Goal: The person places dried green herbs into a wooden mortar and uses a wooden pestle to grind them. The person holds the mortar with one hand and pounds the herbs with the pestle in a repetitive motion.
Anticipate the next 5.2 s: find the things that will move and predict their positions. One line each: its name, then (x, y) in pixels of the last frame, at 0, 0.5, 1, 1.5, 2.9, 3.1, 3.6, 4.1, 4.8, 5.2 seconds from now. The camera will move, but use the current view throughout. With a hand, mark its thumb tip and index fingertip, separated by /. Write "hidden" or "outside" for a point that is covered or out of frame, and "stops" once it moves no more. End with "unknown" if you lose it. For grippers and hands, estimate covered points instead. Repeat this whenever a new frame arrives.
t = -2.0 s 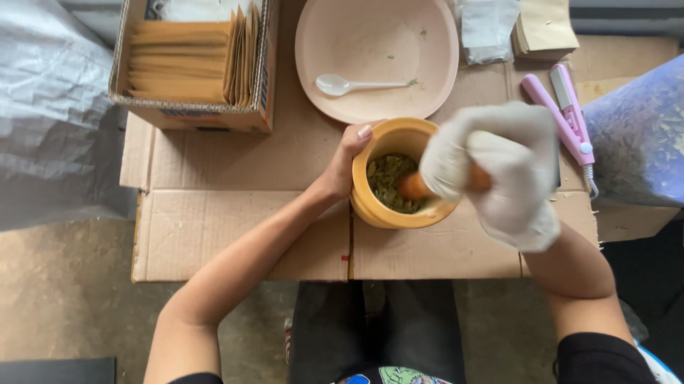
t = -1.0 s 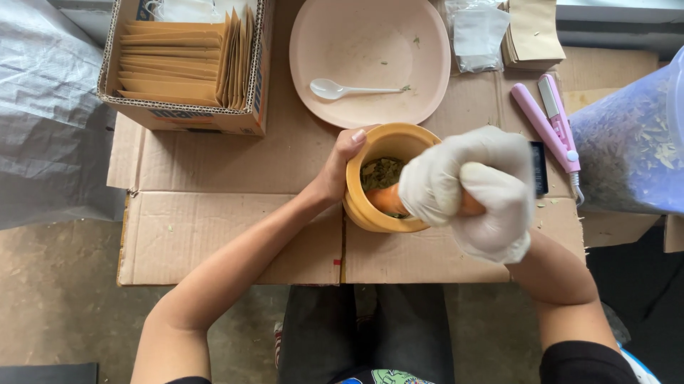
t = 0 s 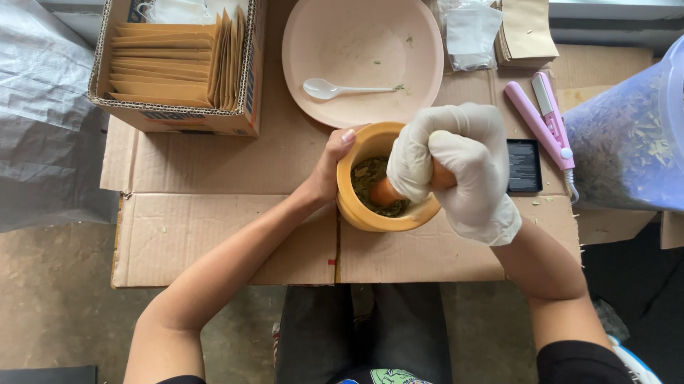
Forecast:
wooden pestle: (411, 182) (425, 184) (411, 172) (429, 190) (438, 187) (413, 186) (440, 176) (424, 175) (422, 173) (420, 185)
right hand: (423, 154)/(426, 189) (421, 162)/(436, 200) (425, 147)/(424, 184) (454, 166)/(454, 206) (455, 158)/(461, 185) (424, 164)/(430, 185) (450, 159)/(457, 182) (416, 158)/(424, 189) (433, 146)/(432, 167) (437, 163)/(441, 186)

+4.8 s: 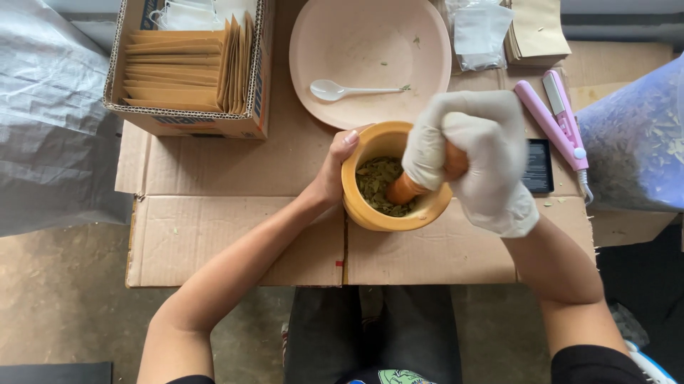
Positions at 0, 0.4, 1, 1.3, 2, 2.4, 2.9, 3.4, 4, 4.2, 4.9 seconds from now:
wooden pestle: (427, 174) (425, 186) (408, 177) (397, 174) (408, 170) (423, 165) (438, 169) (426, 173) (419, 172) (409, 169) (414, 166)
left hand: (358, 134)/(394, 138) (358, 133)/(399, 135) (357, 134)/(397, 138) (356, 133)/(405, 137) (356, 131)/(404, 134) (357, 130)/(402, 131) (362, 127)/(409, 129) (366, 125)/(403, 126) (353, 123)/(398, 118) (344, 118)/(393, 113) (345, 117)/(385, 114)
right hand: (439, 146)/(438, 167) (443, 163)/(447, 186) (419, 161)/(425, 187) (404, 169)/(414, 196) (419, 155)/(420, 184) (416, 152)/(409, 187) (458, 122)/(460, 162) (410, 159)/(414, 173) (400, 149)/(423, 189) (384, 153)/(400, 187) (384, 156)/(395, 175)

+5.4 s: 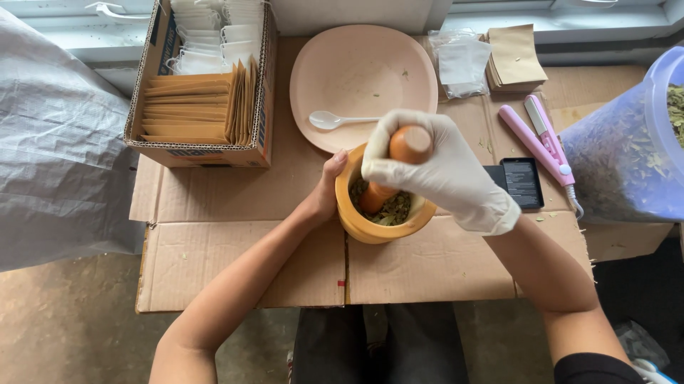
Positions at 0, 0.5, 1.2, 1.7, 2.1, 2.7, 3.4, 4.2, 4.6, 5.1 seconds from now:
wooden pestle: (392, 171) (407, 173) (401, 199) (398, 189) (392, 186) (399, 178) (398, 190) (388, 186) (386, 182) (391, 181)
right hand: (351, 181)/(367, 160) (359, 204)/(375, 179) (361, 243)/(381, 219) (359, 221)/(376, 199) (352, 206)/(372, 189) (359, 187)/(383, 173) (351, 210)/(371, 197) (345, 200)/(362, 188) (346, 178)/(359, 168) (348, 174)/(364, 168)

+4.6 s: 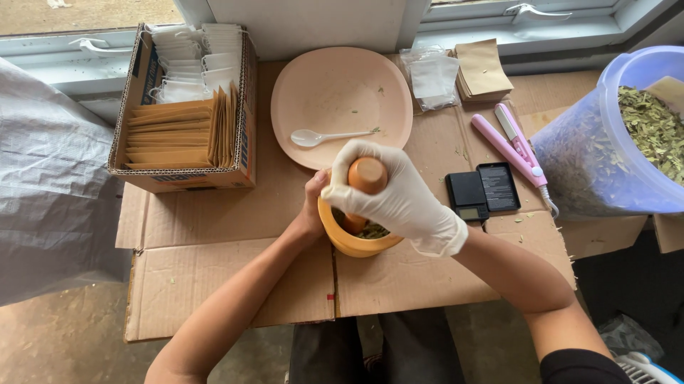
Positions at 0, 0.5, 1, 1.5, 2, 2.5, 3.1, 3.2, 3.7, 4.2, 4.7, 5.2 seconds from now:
wooden pestle: (360, 197) (365, 196) (368, 195) (375, 190) (396, 198) (375, 194) (377, 204) (375, 199) (374, 206) (383, 199) (382, 206) (381, 208)
left hand: (319, 163)/(355, 167) (325, 162)/(363, 169) (326, 167)/(365, 170) (328, 168)/(364, 165) (321, 155)/(364, 149) (327, 162)/(363, 150) (321, 163)/(360, 155) (320, 163)/(359, 154) (323, 164)/(359, 153) (322, 164)/(363, 155) stops
right hand: (322, 196)/(333, 186) (325, 192)/(339, 185) (328, 189)/(343, 186) (345, 182)/(359, 187) (427, 157)/(416, 165) (369, 152)/(380, 182) (353, 180)/(371, 211) (360, 174)/(372, 204) (360, 180)/(375, 207) (359, 184)/(377, 208) (357, 197)/(380, 220) (351, 201)/(377, 223)

